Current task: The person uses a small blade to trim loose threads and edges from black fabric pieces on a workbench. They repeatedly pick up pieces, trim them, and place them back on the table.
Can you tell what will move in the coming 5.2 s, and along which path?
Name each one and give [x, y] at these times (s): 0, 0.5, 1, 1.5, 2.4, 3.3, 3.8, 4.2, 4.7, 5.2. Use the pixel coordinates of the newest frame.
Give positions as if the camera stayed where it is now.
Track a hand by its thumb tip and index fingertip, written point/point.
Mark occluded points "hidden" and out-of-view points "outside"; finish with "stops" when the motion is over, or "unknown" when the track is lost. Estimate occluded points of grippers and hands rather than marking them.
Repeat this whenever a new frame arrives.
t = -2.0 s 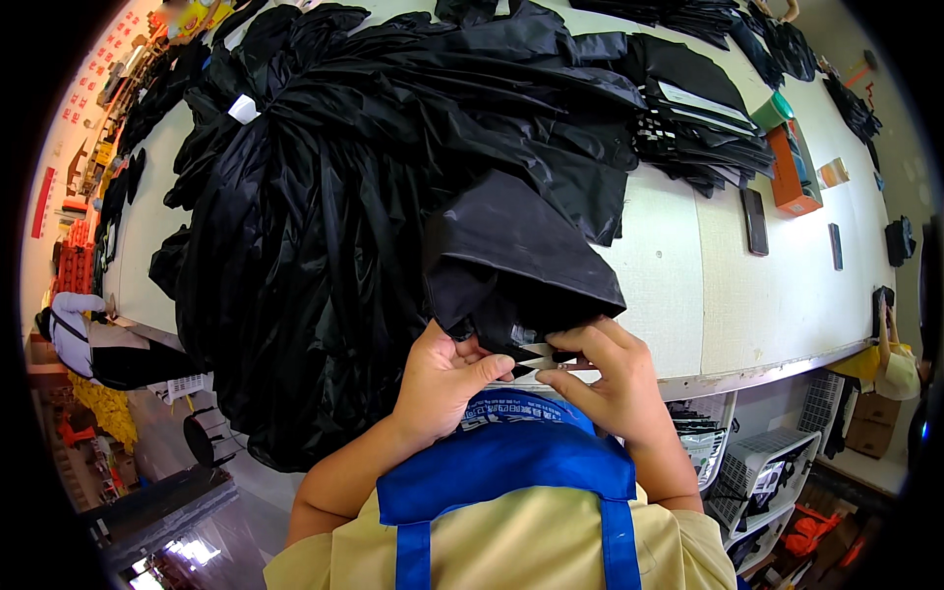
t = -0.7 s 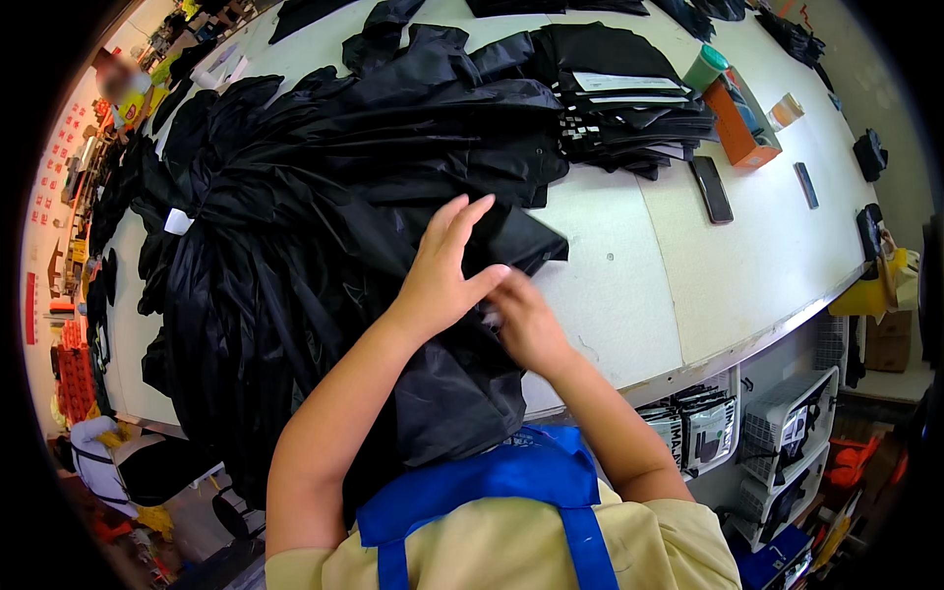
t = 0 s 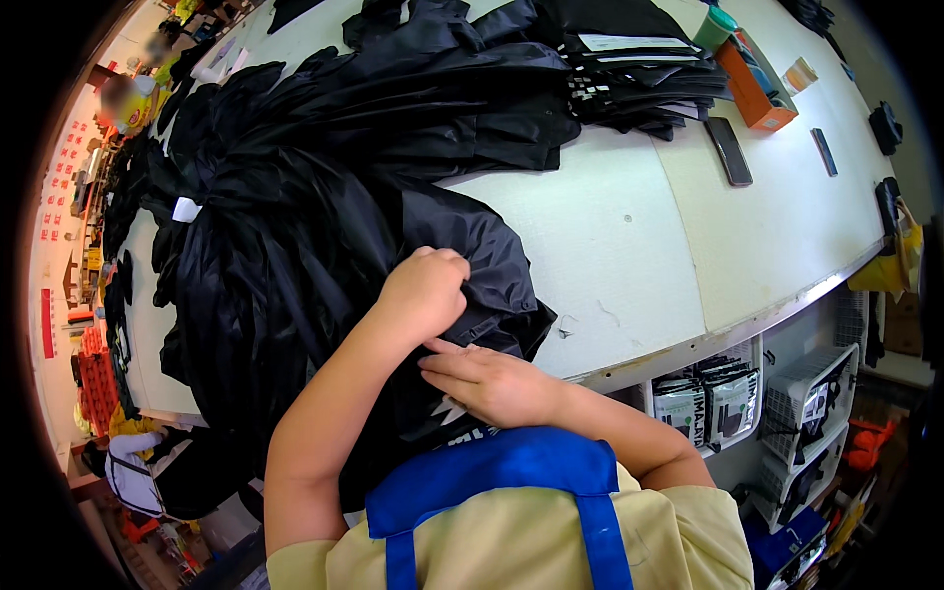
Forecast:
small metal thread snips: [451, 409] [483, 389] [519, 365] [505, 411] [491, 376] [573, 223] [548, 167] [529, 128] [558, 126] [536, 210]
black fabric piece: [465, 251] [451, 272] [411, 291] [408, 310] [395, 308] [380, 310] [403, 303] [347, 279] [326, 321] hidden
black fabric piece: hidden hidden hidden hidden hidden hidden hidden [445, 124] [434, 150] [425, 200]
left hand: [455, 292]/[461, 273] [425, 288]/[422, 261] [432, 351]/[446, 334] [419, 381]/[431, 353] [431, 394]/[431, 379] [365, 431]/[370, 412] [506, 252]/[508, 219] [432, 329]/[431, 330] [407, 389]/[410, 390] [509, 331]/[481, 250]
right hand: [454, 394]/[429, 375] [510, 323]/[518, 300] [485, 351]/[499, 349] [508, 416]/[493, 403] [503, 397]/[495, 359] [557, 237]/[548, 234] [462, 359]/[447, 352] [533, 133]/[528, 112] [570, 136]/[565, 123] [510, 232]/[489, 218]

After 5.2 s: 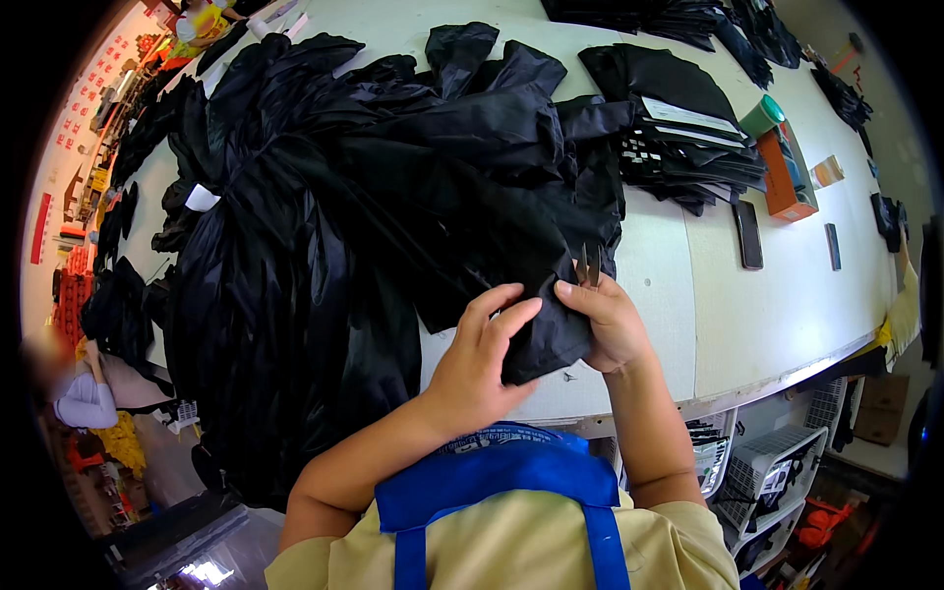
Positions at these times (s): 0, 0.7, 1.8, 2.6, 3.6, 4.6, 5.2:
small metal thread snips: [588, 271] [601, 333] [593, 315] [529, 435] [508, 417] [489, 420] [586, 328]
black fabric piece: [487, 236] [467, 298] [487, 296] [491, 305] [481, 288] [479, 292] [356, 335]
left hand: [536, 375]/[537, 301] [378, 352]/[404, 335] [466, 472]/[451, 398] [401, 417]/[445, 421] [398, 397]/[456, 414] [401, 407]/[452, 410] [368, 453]/[370, 434]
right hand: [562, 286]/[541, 267] [559, 333]/[551, 337] [576, 291]/[548, 300] [472, 452]/[468, 420] [498, 442]/[512, 404] [488, 441]/[497, 409] [609, 263]/[604, 259]

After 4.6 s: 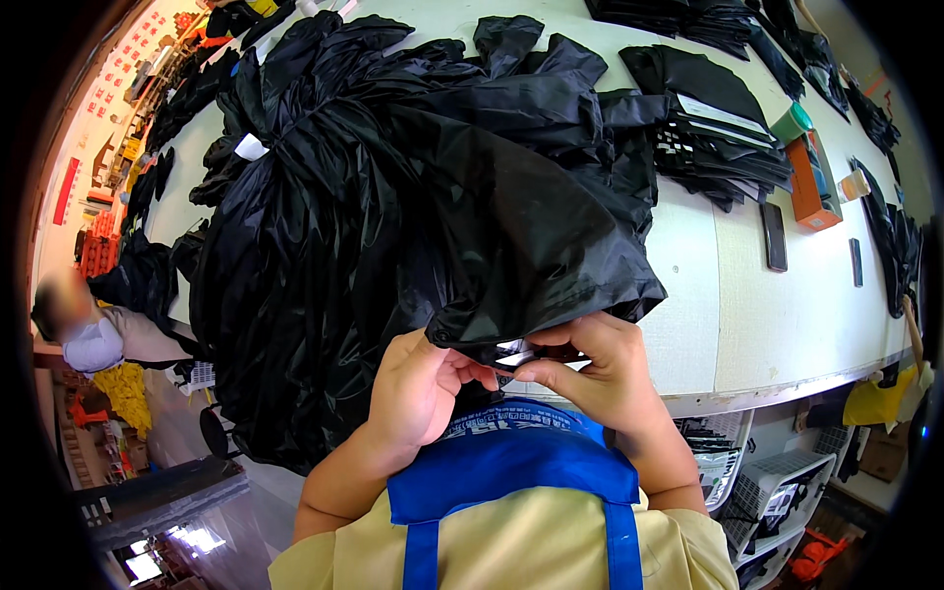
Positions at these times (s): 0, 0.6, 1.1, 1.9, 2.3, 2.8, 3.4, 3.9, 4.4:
small metal thread snips: [525, 353] [619, 287] [660, 255] [637, 210] [571, 291] [539, 292] [567, 296] [556, 298] [546, 300]
black fabric piece: [524, 236] [392, 289] [409, 276] hidden hidden hidden hidden hidden hidden
black fabric piece: hidden [560, 214] [572, 231] [541, 223] [535, 232] [516, 239] [518, 234] [507, 253] [495, 249]
left hand: [441, 327]/[489, 338] [387, 407]/[391, 389] [354, 317]/[343, 316] [502, 304]/[493, 255] [505, 304]/[514, 268] [498, 318]/[522, 277] [487, 316]/[521, 292] [504, 306]/[509, 282] [492, 292]/[504, 285]
right hand: [522, 374]/[534, 342] [642, 239]/[637, 237] [644, 253]/[629, 233] [624, 222]/[624, 184] [561, 314]/[574, 275] [558, 312]/[555, 275] [553, 320]/[572, 220] [565, 293]/[567, 263] [567, 317]/[570, 284]

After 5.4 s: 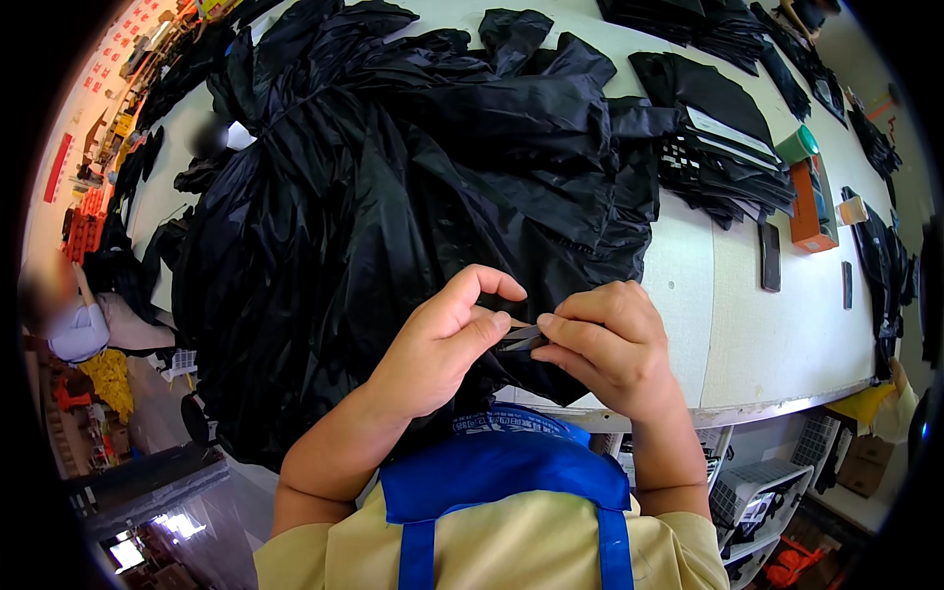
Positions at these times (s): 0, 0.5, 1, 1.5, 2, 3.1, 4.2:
small metal thread snips: [528, 336] [584, 333] [546, 342] [615, 225] [521, 337] hidden [604, 206]
black fabric piece: [501, 265] [512, 270] [507, 265] [410, 283] [392, 259] hidden hidden
black fabric piece: hidden hidden hidden [528, 214] [503, 241] [495, 243] [466, 270]
black fabric piece: hidden hidden hidden [532, 133] [532, 133] [532, 133] [507, 158]
left hand: [505, 316]/[519, 299] [499, 316]/[511, 293] [499, 313]/[512, 293] [428, 390]/[443, 379] [519, 307]/[523, 281] [488, 282]/[486, 285] [471, 326]/[473, 295]
right hand: [547, 355]/[553, 326] [582, 349]/[604, 325] [554, 362]/[573, 335] [592, 230]/[599, 238] [492, 335]/[500, 328] [673, 386]/[680, 383] [576, 206]/[562, 195]

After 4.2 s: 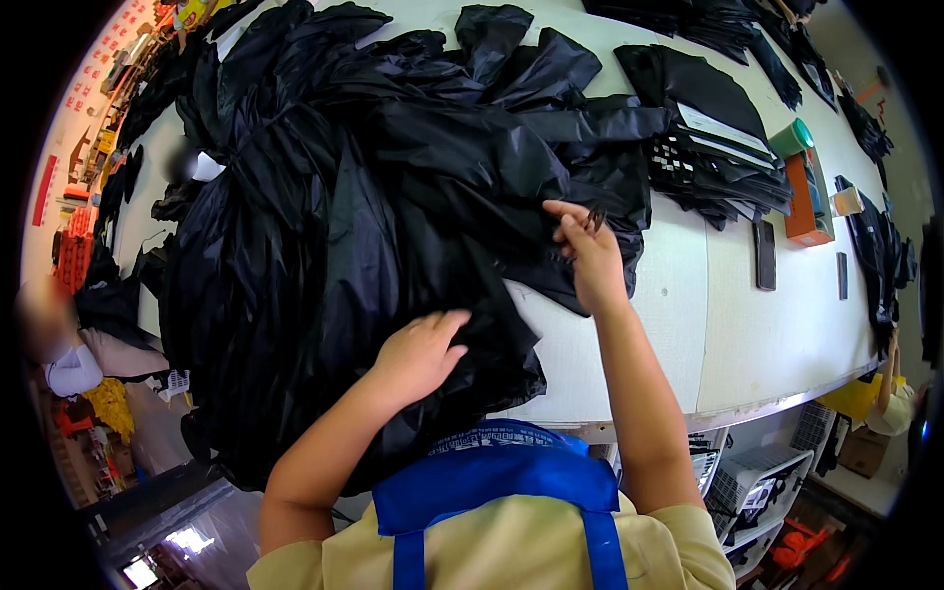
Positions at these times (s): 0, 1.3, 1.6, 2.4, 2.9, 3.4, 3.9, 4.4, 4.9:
small metal thread snips: [593, 221] [498, 296] [508, 287] [549, 253] [530, 287] [484, 342] [476, 292] [486, 294] [576, 283]
black fabric piece: [487, 177] [390, 220] [387, 213] [404, 246] [411, 244] [405, 241] [417, 249] [423, 243] [429, 266]
left hand: [458, 352]/[459, 321] [391, 304]/[374, 229] [401, 267]/[416, 239] [407, 281]/[415, 265] [415, 277]/[416, 262] [422, 297]/[435, 276] [424, 286]/[441, 276] [425, 287]/[442, 278] [514, 320]/[535, 287]
right hand: [563, 223]/[548, 210] [475, 290]/[459, 271] [471, 287]/[462, 269] [488, 256]/[481, 238] [487, 261]/[500, 238] [452, 304]/[460, 292] [495, 306]/[503, 285] [491, 308]/[507, 287] [607, 268]/[601, 264]

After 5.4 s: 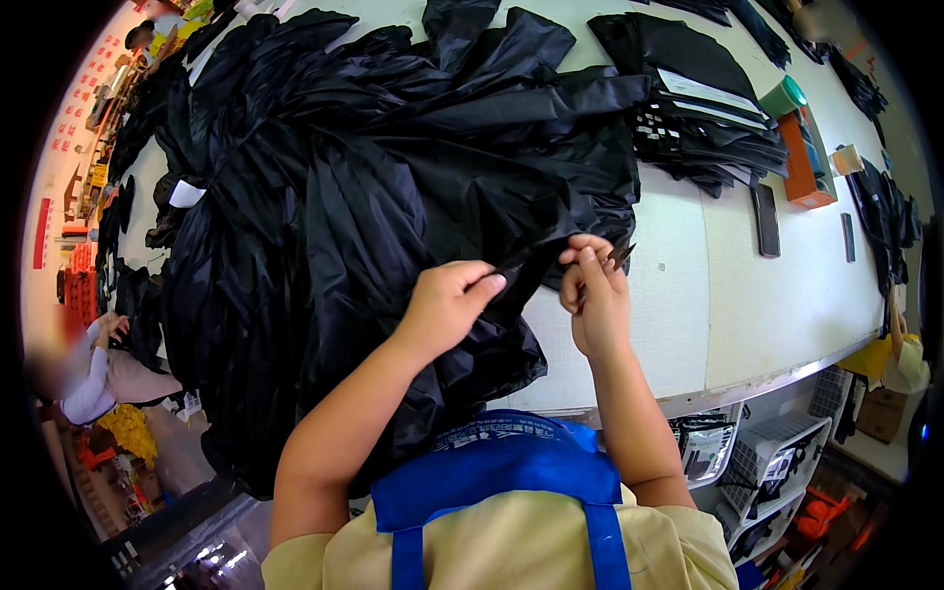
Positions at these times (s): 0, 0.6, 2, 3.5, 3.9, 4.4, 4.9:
small metal thread snips: [618, 255] [566, 284] [587, 309] [519, 316] [524, 314] [522, 319] [524, 326]
black fabric piece: [509, 229] [459, 248] [512, 250] [502, 252] [505, 246] stops
left hand: [498, 280]/[495, 282] [457, 316]/[448, 302] [492, 286]/[505, 283] [459, 323]/[478, 304] [459, 324]/[480, 306] [456, 327]/[477, 310] [460, 332]/[480, 316]
right hand: [588, 248]/[575, 243] [542, 273]/[528, 255] [561, 309]/[549, 284] [552, 325]/[547, 305] [553, 328]/[550, 302] [545, 332]/[543, 304] [549, 337]/[543, 310]

